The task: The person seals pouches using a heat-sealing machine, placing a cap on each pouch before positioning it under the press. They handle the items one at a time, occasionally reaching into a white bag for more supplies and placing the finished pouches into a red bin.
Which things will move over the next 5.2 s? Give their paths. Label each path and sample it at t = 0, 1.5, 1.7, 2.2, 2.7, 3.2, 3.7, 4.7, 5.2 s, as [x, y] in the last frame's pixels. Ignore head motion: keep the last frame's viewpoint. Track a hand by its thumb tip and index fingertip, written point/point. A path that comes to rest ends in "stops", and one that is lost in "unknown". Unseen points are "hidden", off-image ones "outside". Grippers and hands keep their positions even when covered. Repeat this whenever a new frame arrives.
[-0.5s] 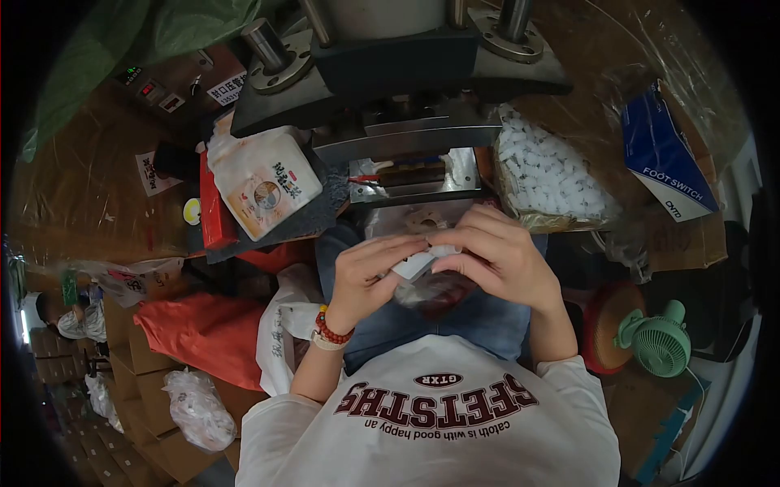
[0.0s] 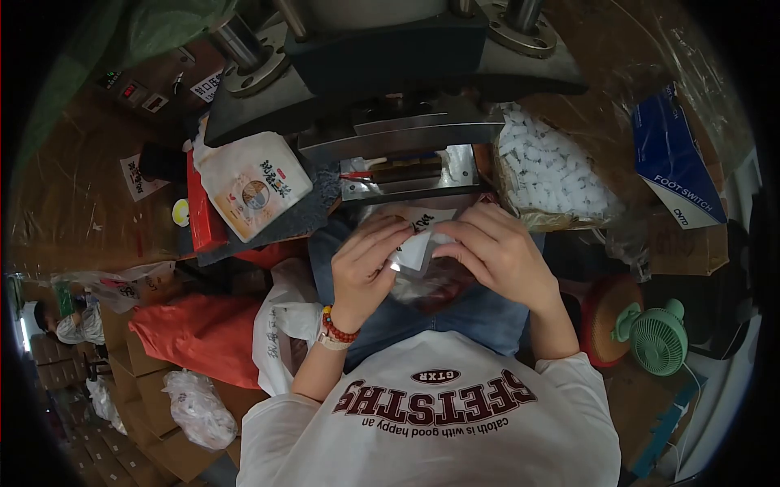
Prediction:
printed soy milk pouch: [412, 237] [401, 223] hidden hidden hidden hidden hidden hidden hidden
printed soy milk pouch: [260, 185] [368, 270] [409, 255] [408, 222] [408, 222] hidden hidden hidden hidden
printed soy milk pouch: hidden [253, 190] [253, 190] [253, 190] [304, 235] [414, 243] stops
printed soy milk pouch: hidden hidden hidden hidden [257, 188] [257, 188] [257, 188] [273, 204] [310, 241]
white plastic spout cap: [441, 236] [401, 182] hidden hidden hidden hidden hidden hidden hidden
white plastic spout cap: hidden [394, 264] [414, 199] hidden hidden hidden hidden hidden hidden
white plastic spout cap: hidden hidden hidden hidden [413, 230] [411, 176] hidden hidden hidden
white plastic spout cap: hidden hidden hidden hidden hidden hidden hidden [394, 390] [408, 307]
left hand: [390, 248]/[405, 228] [357, 281]/[371, 261] [402, 246]/[403, 238] [375, 189]/[369, 184] [315, 258]/[321, 232] [406, 218]/[411, 227] [324, 185]/[278, 163] [335, 236]/[298, 202] [319, 262]/[322, 238]
right hand: [446, 249]/[448, 226] [411, 269]/[402, 256] [434, 227]/[438, 186] [515, 163]/[514, 142] [432, 244]/[426, 218] [496, 188]/[501, 156] [524, 163]/[526, 140] [395, 380]/[364, 341] [398, 320]/[405, 287]

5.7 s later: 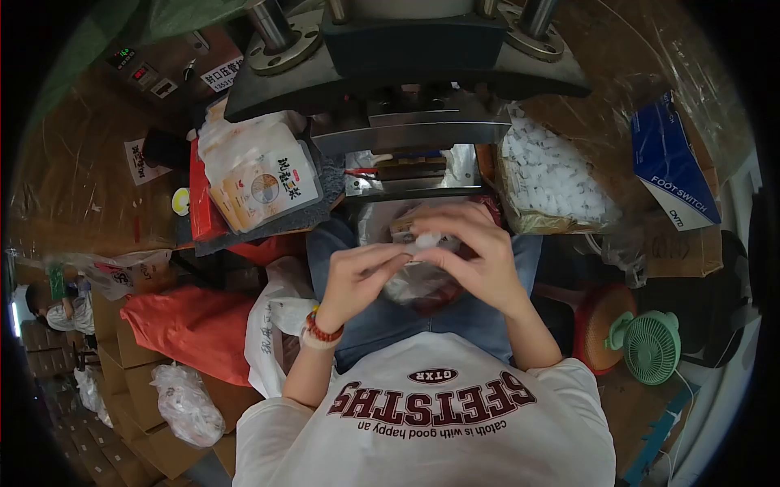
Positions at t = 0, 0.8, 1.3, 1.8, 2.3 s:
printed soy milk pouch: [396, 253] [417, 219] [417, 219] hidden hidden
printed soy milk pouch: [271, 185] [291, 208] [350, 245] [413, 243] [417, 211]
white plastic spout cap: [427, 241] [418, 214] [412, 197] hidden hidden
left hand: [394, 264]/[405, 248] [319, 232]/[307, 200] [349, 263]/[362, 239] [406, 256]/[406, 248] [407, 186]/[416, 188]
right hand: [424, 261]/[425, 219] [514, 157]/[517, 140] [423, 270]/[420, 249] [439, 247]/[424, 207] [514, 168]/[517, 152]

